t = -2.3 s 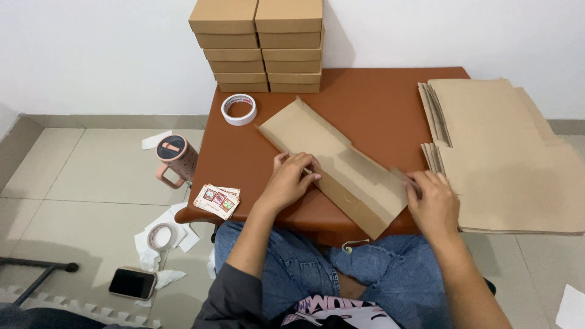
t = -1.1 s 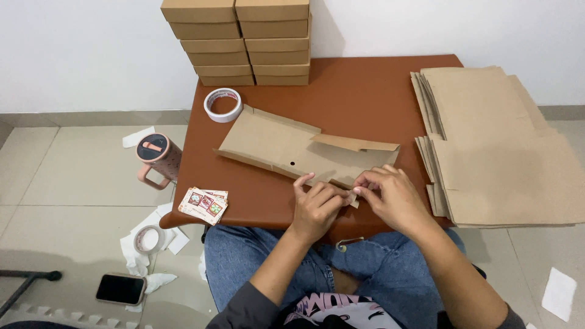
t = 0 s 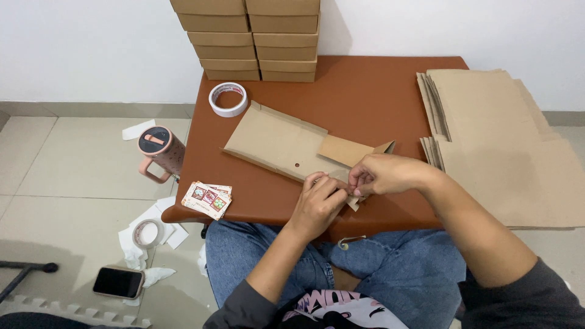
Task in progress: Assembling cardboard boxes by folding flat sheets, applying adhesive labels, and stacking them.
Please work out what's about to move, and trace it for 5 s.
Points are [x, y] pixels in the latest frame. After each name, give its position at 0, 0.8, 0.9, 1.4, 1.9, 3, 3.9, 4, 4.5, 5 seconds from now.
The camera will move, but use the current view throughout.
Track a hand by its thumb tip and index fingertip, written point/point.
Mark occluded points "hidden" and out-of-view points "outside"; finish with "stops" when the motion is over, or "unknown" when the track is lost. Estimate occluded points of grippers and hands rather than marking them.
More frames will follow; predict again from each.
brown cardboard box blank with hinged lid: [309, 154] [315, 156] [319, 158] [356, 167] [361, 161] [359, 161] [360, 155] stops
left hand: [349, 194]/[342, 200] [353, 200]/[348, 200] [355, 206]/[354, 204] [317, 211]/[324, 212] [395, 271]/[382, 234] [342, 211]/[339, 211] [337, 200]/[333, 203] stops
right hand: [357, 196]/[361, 197] [399, 174]/[393, 164] [406, 179]/[396, 174] [430, 230]/[416, 201] [404, 229]/[392, 227] [361, 218]/[361, 223] [351, 208]/[352, 217] [352, 209]/[354, 220] [352, 209]/[354, 221] [350, 207]/[352, 216]

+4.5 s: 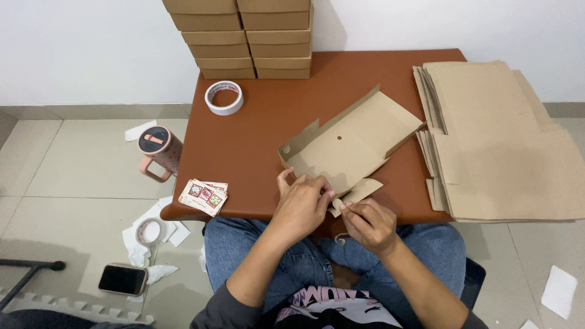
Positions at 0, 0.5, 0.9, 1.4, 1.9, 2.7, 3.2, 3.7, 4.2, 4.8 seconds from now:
brown cardboard box blank with hinged lid: [351, 149] [351, 149] [350, 147] [349, 146] [344, 145] [342, 156] [341, 153] [328, 146] stops
left hand: [330, 194]/[327, 197] [332, 196]/[331, 196] [335, 209]/[333, 198] [341, 212]/[332, 201] [318, 197]/[314, 197] [313, 183]/[317, 185] [313, 185]/[314, 191] [318, 186]/[316, 185] [321, 188]/[319, 186] [321, 184]/[322, 169]
right hand: [346, 202]/[348, 214] [343, 200]/[346, 209] [346, 178]/[341, 179] [340, 199]/[344, 199] [375, 147]/[365, 153] [360, 178]/[361, 177] [355, 181]/[356, 179] [325, 168]/[329, 172] [377, 152]/[370, 141] [384, 168]/[375, 142]

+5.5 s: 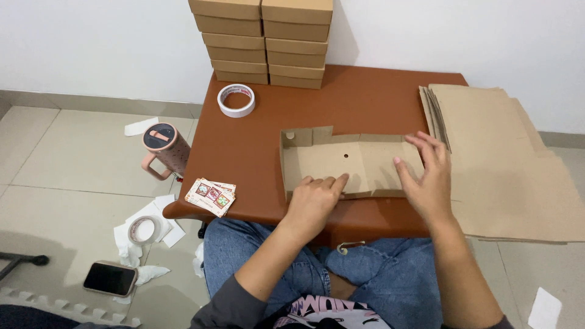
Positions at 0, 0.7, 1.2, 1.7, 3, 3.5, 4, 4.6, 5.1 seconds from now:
brown cardboard box blank with hinged lid: [352, 166] [355, 165] [361, 159] [355, 158] [343, 162] [343, 163] [342, 163] stops
left hand: [341, 195]/[345, 179] [330, 137]/[336, 135] [333, 132]/[340, 122] [331, 102]/[332, 92] [332, 195]/[328, 204] [333, 200]/[334, 209] [331, 199]/[334, 206] [332, 192]/[331, 200] [332, 193]/[330, 194]
right hand: [395, 160]/[405, 141] [381, 197]/[376, 195] [389, 165]/[378, 171] [361, 178]/[370, 163] [349, 192]/[349, 191] [349, 194]/[351, 194] [350, 193]/[352, 193] [345, 183]/[348, 187] [342, 187]/[345, 189]

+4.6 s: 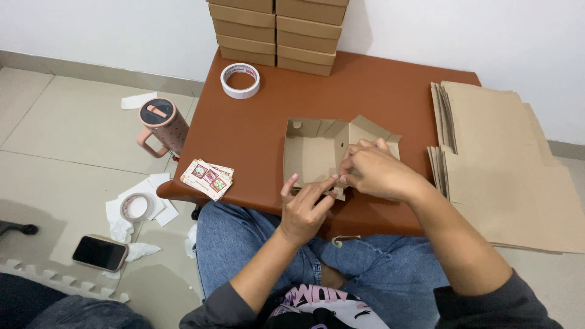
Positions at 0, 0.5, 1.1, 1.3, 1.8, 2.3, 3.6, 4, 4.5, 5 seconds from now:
brown cardboard box blank with hinged lid: [342, 155] [343, 155] [334, 147] [327, 150] [351, 150] [355, 150] [361, 149] [363, 143] [359, 144] [356, 145]
left hand: [333, 188]/[331, 196] [333, 189]/[331, 190] [335, 179]/[334, 176] [351, 187]/[346, 184] [305, 153]/[321, 141] [340, 173]/[339, 170] [367, 172]/[362, 171] [370, 173]/[367, 173] [355, 186]/[359, 168] [359, 191]/[357, 172]
right hand: [347, 179]/[350, 183] [344, 183]/[347, 185] [350, 189]/[344, 179] [364, 180]/[349, 174] [339, 179]/[344, 169] [373, 198]/[372, 189] [372, 182]/[372, 193] [373, 177]/[375, 184] [380, 188]/[374, 184] [365, 172]/[362, 165]

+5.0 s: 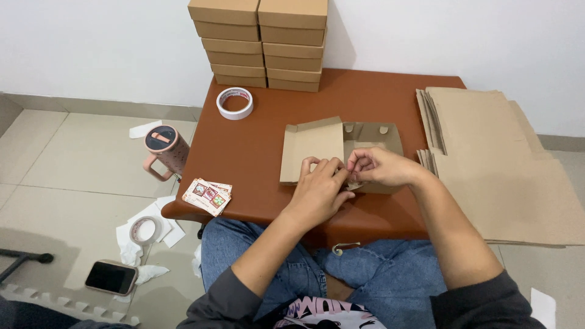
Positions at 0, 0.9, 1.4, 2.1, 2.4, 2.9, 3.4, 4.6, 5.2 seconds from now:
brown cardboard box blank with hinged lid: [343, 154] [352, 158] [340, 167] [345, 166] [343, 166] [343, 167] [344, 167] [350, 166] [353, 163]
left hand: [349, 196]/[346, 179] [352, 184]/[349, 183] [309, 218]/[309, 211] [314, 212]/[314, 209] [311, 208]/[307, 206] [309, 207]/[306, 208] [308, 207]/[307, 208] [312, 216]/[309, 193] [317, 206]/[312, 205]
right hand: [355, 178]/[352, 173] [363, 193]/[360, 190] [369, 193]/[368, 193] [333, 207]/[330, 207] [328, 210]/[328, 214] [323, 211]/[324, 218] [322, 210]/[322, 218] [321, 206]/[320, 212] [325, 204]/[321, 199]

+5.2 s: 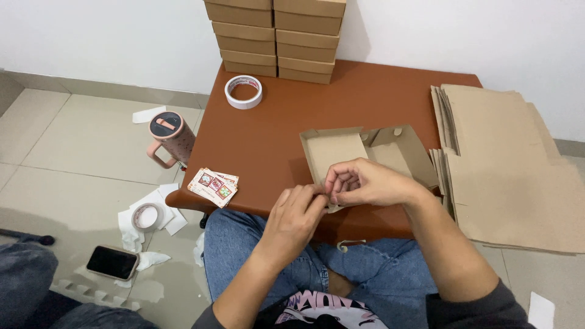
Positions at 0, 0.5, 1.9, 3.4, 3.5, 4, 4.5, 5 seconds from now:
brown cardboard box blank with hinged lid: [367, 161] [368, 164] [357, 178] [355, 160] stops
left hand: [328, 204]/[323, 203] [334, 206]/[328, 209] [297, 214]/[324, 204] [386, 210]/[385, 220] [386, 209]/[385, 219] [386, 209]/[381, 222] [388, 208]/[381, 217] [387, 209]/[391, 202]
right hand: [335, 202]/[331, 197] [353, 197]/[348, 204] [395, 228]/[392, 234] [402, 213]/[400, 213] [401, 213]/[400, 212] [398, 211]/[394, 213] [402, 209]/[396, 214] [404, 210]/[400, 215]

